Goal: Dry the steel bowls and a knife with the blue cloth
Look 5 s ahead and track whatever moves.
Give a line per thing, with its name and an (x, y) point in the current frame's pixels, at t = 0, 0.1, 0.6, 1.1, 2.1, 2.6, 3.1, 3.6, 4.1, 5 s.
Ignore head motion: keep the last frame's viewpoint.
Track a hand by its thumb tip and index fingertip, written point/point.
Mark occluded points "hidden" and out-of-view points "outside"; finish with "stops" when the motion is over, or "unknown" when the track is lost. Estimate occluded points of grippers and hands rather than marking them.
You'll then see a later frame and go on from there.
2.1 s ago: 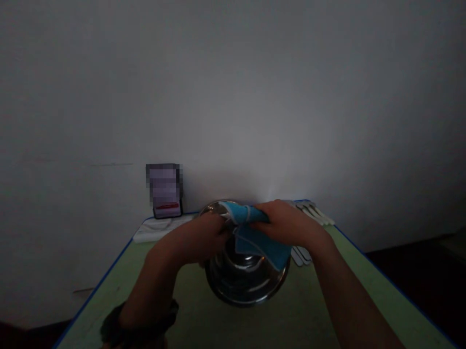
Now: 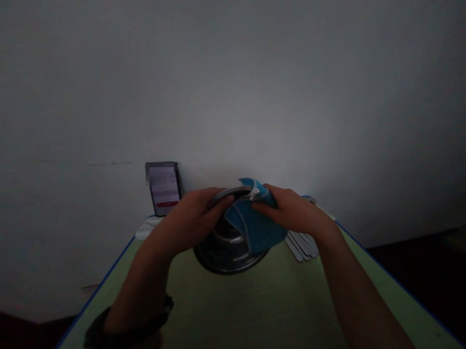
steel bowl: (232, 233) (231, 232) (236, 185) (241, 217) (234, 188) (247, 229) (236, 181) (245, 242) (235, 194) (240, 241)
blue cloth: (258, 217) (259, 218) (261, 191) (266, 211) (256, 194) (264, 210) (260, 189) (263, 216) (259, 195) (262, 226)
left hand: (237, 199)/(238, 208) (239, 200)/(245, 202) (223, 176)/(215, 151) (239, 201)/(244, 176) (218, 175)/(218, 157) (252, 209)/(262, 184) (222, 170)/(221, 147) (249, 212)/(259, 194) (224, 176)/(226, 162) (238, 207)/(234, 221)
right hand: (255, 206)/(254, 200) (254, 208)/(254, 202) (270, 174)/(264, 188) (262, 195)/(258, 192) (264, 179)/(258, 191) (259, 198)/(259, 200) (268, 175)/(261, 185) (256, 207)/(252, 205) (261, 187)/(258, 195) (256, 203)/(252, 197)

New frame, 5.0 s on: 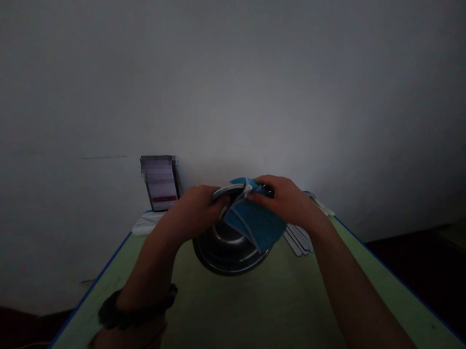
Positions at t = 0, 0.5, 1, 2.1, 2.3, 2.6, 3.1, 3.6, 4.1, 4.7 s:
steel bowl: (233, 232) (233, 246) (239, 235) (246, 246) (241, 254) (236, 252) (224, 242) (214, 236) (219, 242) (234, 277)
blue cloth: (256, 217) (256, 224) (260, 223) (260, 221) (258, 228) (253, 228) (243, 213) (254, 203) (253, 212) (265, 226)
left hand: (232, 198)/(228, 213) (230, 205)/(228, 216) (228, 202)/(240, 181) (244, 197)/(229, 205) (244, 201)/(236, 210) (240, 202)/(235, 213) (224, 195)/(216, 208) (216, 193)/(203, 209) (214, 195)/(210, 207) (233, 235)/(227, 239)
right hand: (250, 194)/(246, 188) (250, 201)/(244, 189) (256, 196)/(255, 191) (249, 200)/(246, 189) (247, 207)/(246, 195) (253, 206)/(255, 202) (272, 186)/(269, 189) (287, 177)/(291, 170) (282, 200)/(276, 193) (279, 194)/(268, 186)

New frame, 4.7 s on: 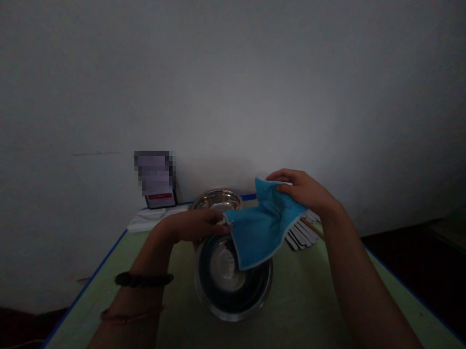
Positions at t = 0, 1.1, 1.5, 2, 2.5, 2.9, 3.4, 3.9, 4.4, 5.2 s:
steel bowl: (233, 271) (244, 272) (244, 272) (244, 272) (244, 272) (242, 269) (240, 276) (242, 234) (245, 225) (237, 223)
blue cloth: (264, 221) (244, 210) (226, 216) (240, 200) (245, 199) (283, 185) (275, 191) (267, 216) (269, 214) (249, 195)
left hand: (232, 230)/(225, 235) (226, 195)/(228, 193) (219, 194)/(229, 196) (221, 193)/(223, 170) (212, 195)/(218, 187) (228, 234)/(224, 242) (237, 230)/(227, 242) (230, 198)/(228, 211) (231, 191)/(234, 196) (231, 199)/(225, 214)
right hand: (278, 189)/(267, 181) (268, 194)/(261, 174) (259, 189)/(255, 191) (269, 180)/(264, 163) (271, 178)/(277, 188) (286, 161)/(293, 172) (275, 168)/(281, 176) (254, 195)/(250, 184) (248, 194)/(261, 202) (244, 194)/(245, 192)

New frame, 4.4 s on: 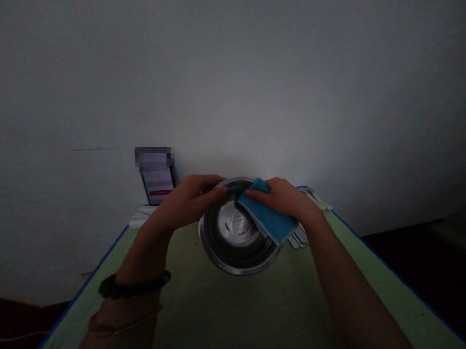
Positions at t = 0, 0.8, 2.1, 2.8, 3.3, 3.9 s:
steel bowl: (240, 226) (234, 223) (233, 170) (236, 213) (233, 162) (235, 206)
blue cloth: (267, 213) (248, 194) (260, 178) (246, 182) (258, 180) (246, 174)
left hand: (229, 190)/(233, 195) (229, 198)/(223, 212) (214, 169)/(210, 183) (230, 197)/(229, 206) (220, 172)/(221, 173) (227, 190)/(225, 200)
right hand: (246, 193)/(260, 201) (242, 193)/(244, 191) (256, 165)/(254, 177) (248, 188)/(250, 187) (253, 169)/(251, 169) (250, 182)/(246, 181)

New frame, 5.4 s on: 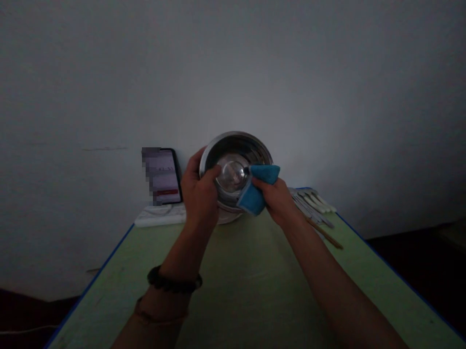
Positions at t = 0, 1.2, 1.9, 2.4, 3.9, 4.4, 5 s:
steel bowl: (235, 173) (231, 171) (246, 206) (226, 180) (228, 238) (232, 244) (230, 249)
blue cloth: (257, 188) (268, 172) (265, 178) (258, 178) (251, 212) (248, 213) (248, 218)
left hand: (217, 165)/(208, 145) (219, 166)/(221, 144) (237, 177)/(253, 144) (199, 181)/(201, 139) (233, 195)/(230, 202) (234, 187)/(222, 204) (241, 188)/(228, 208)
right hand: (251, 179)/(251, 175) (263, 159)/(256, 165) (251, 176)/(257, 176) (250, 171)/(247, 170) (241, 197)/(243, 191) (239, 197)/(244, 192) (238, 202)/(240, 195)

